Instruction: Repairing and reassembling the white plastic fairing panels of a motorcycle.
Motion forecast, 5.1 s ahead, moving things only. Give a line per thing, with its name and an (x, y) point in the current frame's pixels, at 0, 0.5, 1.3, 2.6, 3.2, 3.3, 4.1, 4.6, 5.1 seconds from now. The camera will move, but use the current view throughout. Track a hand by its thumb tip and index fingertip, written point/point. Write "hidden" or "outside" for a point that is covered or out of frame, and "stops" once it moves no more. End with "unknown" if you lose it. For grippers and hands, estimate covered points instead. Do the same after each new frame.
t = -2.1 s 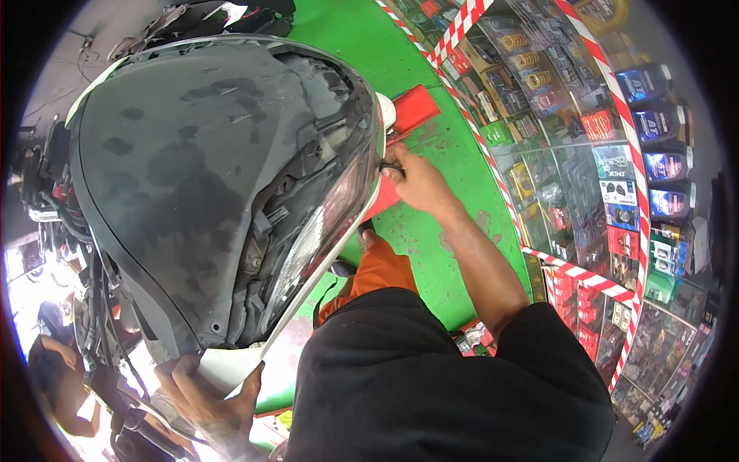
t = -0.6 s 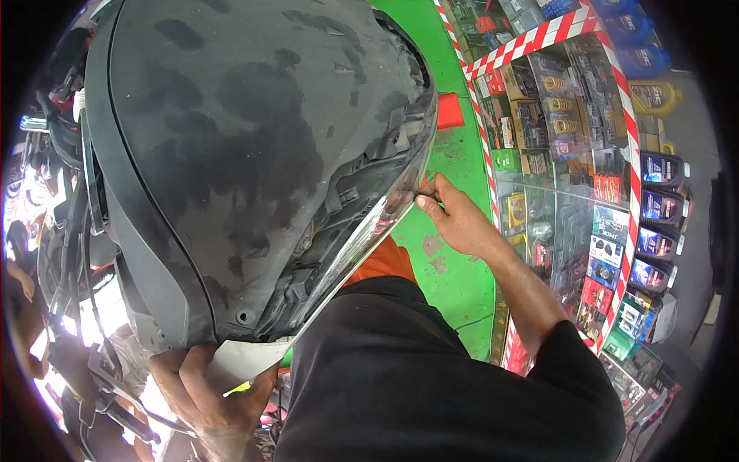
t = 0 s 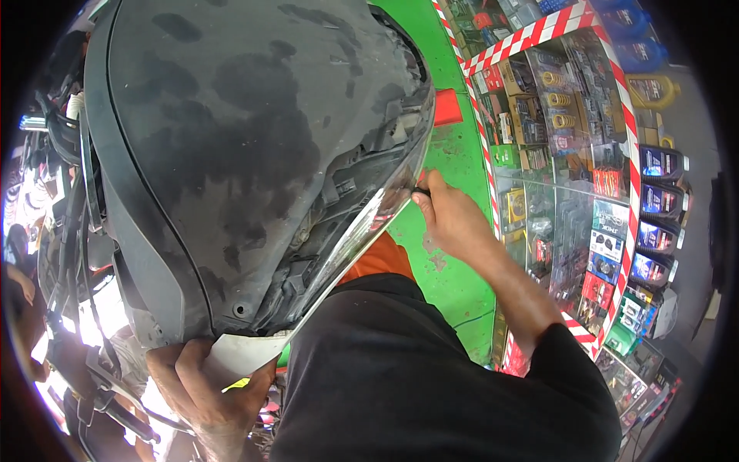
black plastic pry tool: (421, 192) (422, 194) (417, 202) (404, 210) (392, 229) (400, 233) (403, 230) (402, 232) (417, 251)
left hand: (268, 357)/(195, 344) (266, 351)/(194, 339) (265, 355)/(196, 344) (262, 348)/(196, 337) (267, 353)/(200, 344) (270, 360)/(202, 351) (274, 354)/(211, 354) (271, 359)/(207, 347) (272, 357)/(209, 343)
right hand: (419, 196)/(430, 189) (419, 196)/(429, 194) (416, 203)/(428, 196) (406, 220)/(421, 214) (390, 240)/(406, 230) (391, 243)/(404, 234) (397, 239)/(410, 231) (399, 243)/(407, 236) (404, 268)/(415, 247)

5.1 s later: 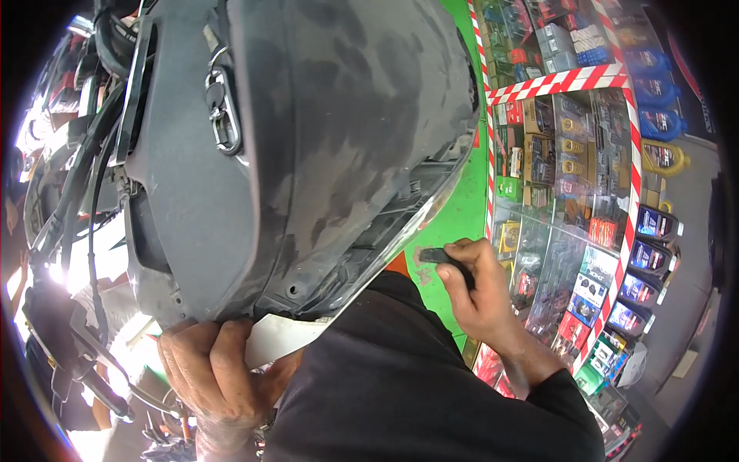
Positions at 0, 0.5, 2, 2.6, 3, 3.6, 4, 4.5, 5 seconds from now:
black plastic pry tool: (446, 260) (375, 287) (415, 270) (425, 260) (404, 251) (441, 185) (437, 184) (443, 183) (507, 155)
white plastic side fairing panel: (281, 337) (279, 336) (204, 350) (206, 345) (333, 278) (260, 293) (247, 311) (231, 276) (249, 294)
left hand: (288, 344)/(230, 321) (292, 348)/(230, 323) (297, 322)/(266, 305) (303, 314)/(274, 303) (315, 310)/(264, 287) (305, 321)/(238, 304) (312, 316)/(234, 307) (263, 389)/(180, 358) (195, 345)/(184, 289)
right hand: (432, 274)/(444, 255) (375, 306)/(389, 291) (373, 281)/(415, 229) (387, 264)/(404, 227) (363, 261)/(395, 227) (468, 145)/(439, 149) (462, 142)/(432, 149) (465, 138)/(440, 149) (490, 146)/(491, 140)

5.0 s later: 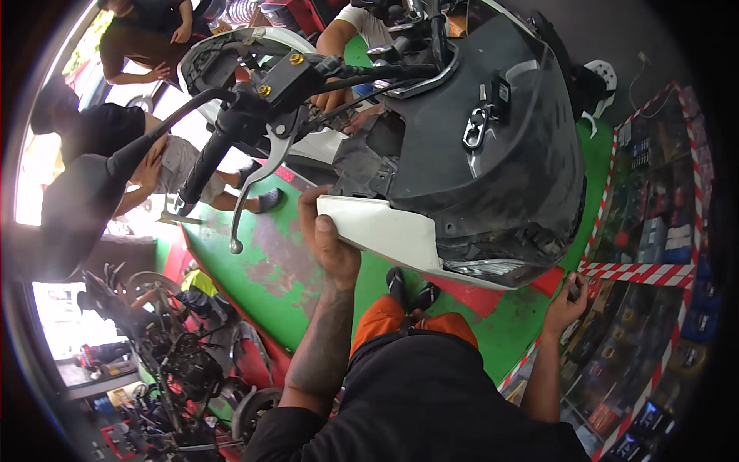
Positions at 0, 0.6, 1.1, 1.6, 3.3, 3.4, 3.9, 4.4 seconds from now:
black plastic pry tool: (574, 289) (504, 203) (446, 326) (448, 331) (465, 298) (463, 292) (465, 295) (473, 287)
white plastic side fairing panel: (381, 229) (385, 238) (385, 246) (416, 255) (397, 264) (400, 265) (412, 270) (419, 264)
left hand: (320, 217)/(333, 191) (321, 235)/(339, 205) (333, 227)/(337, 213) (410, 275)/(406, 219) (394, 277)/(426, 267) (400, 277)/(427, 266) (404, 276)/(434, 266) (417, 273)/(431, 260)
right hand: (567, 275)/(569, 273) (479, 171)/(494, 173) (434, 306)/(453, 271) (432, 305)/(445, 276) (474, 310)/(485, 299) (470, 306)/(479, 300) (467, 310)/(473, 306) (484, 303)/(489, 303)

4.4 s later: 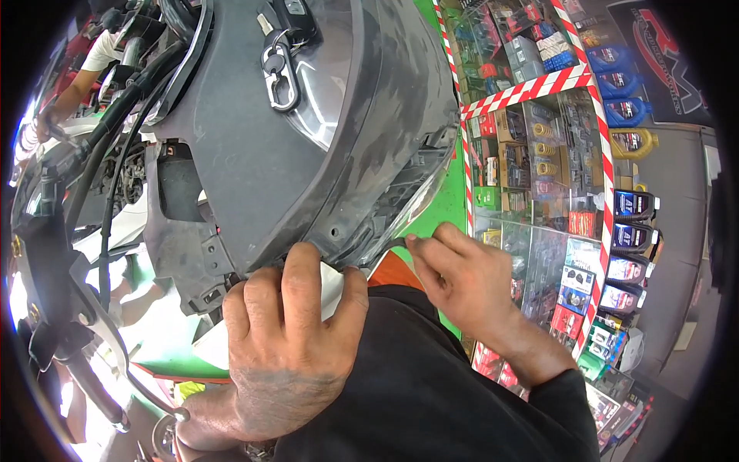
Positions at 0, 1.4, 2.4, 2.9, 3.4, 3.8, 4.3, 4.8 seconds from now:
black plastic pry tool: (396, 243) (422, 214) (449, 152) (435, 145) (437, 145) (436, 156) (431, 158) (432, 152)
white plastic side fairing panel: (330, 289) (310, 311) (247, 304) (292, 320) (307, 323) (309, 324) (188, 361) (234, 337)
left hand: (336, 298)/(338, 276) (324, 320)/(339, 292) (311, 313)/(312, 284) (296, 324)/(289, 300) (298, 334)/(286, 316) (299, 340)/(286, 322) (353, 327)/(349, 309) (369, 276)/(363, 247)
right hand: (420, 249)/(425, 246) (435, 224)/(437, 218) (448, 149)/(434, 150) (433, 140)/(420, 142) (433, 145)/(423, 144) (426, 157)/(429, 150) (424, 160)/(425, 147) (422, 156)/(424, 145)

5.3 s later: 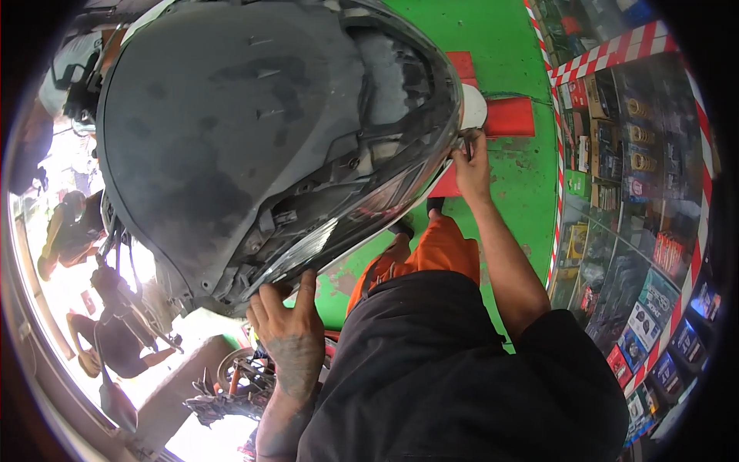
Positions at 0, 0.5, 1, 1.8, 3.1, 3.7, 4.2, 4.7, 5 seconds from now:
black plastic pry tool: (466, 146) (464, 140) (459, 194) (474, 148) (431, 209) (425, 221) (420, 222) stops
left hand: (302, 295)/(305, 274) (313, 296)/(309, 276) (325, 288)/(316, 267) (319, 285)/(308, 264) (324, 272)/(316, 268) stops
right hand: (451, 147)/(460, 130) (459, 145)/(458, 127) (461, 196)/(461, 180) (465, 148)/(465, 141) (419, 209)/(422, 202) (409, 221)/(413, 212) stops

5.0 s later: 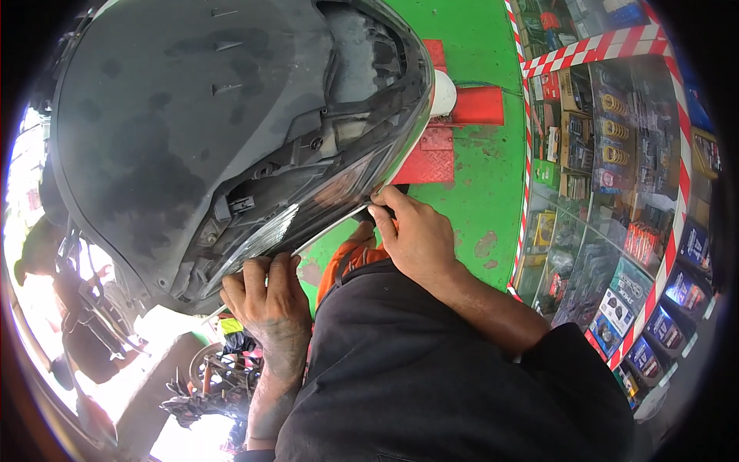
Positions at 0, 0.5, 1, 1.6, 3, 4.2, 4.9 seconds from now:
black plastic pry tool: (382, 209) (381, 206) (393, 206) (367, 223) (366, 236) (361, 238) (360, 238)
white plastic side fairing panel: (173, 322) (174, 324) (173, 320) (175, 322) (178, 324) (192, 321) (183, 323)
left hand: (290, 261)/(283, 258) (297, 265)/(289, 257) (303, 262)/(294, 249) (308, 258)/(298, 250) (308, 267)/(298, 253) (317, 271)/(308, 257) (311, 270)/(303, 264)
right hand: (374, 209)/(381, 204) (382, 213)/(386, 206) (391, 210)/(395, 203) (366, 234)/(368, 213) (369, 250)/(360, 227) (356, 220)/(354, 245) (352, 216)/(358, 246)

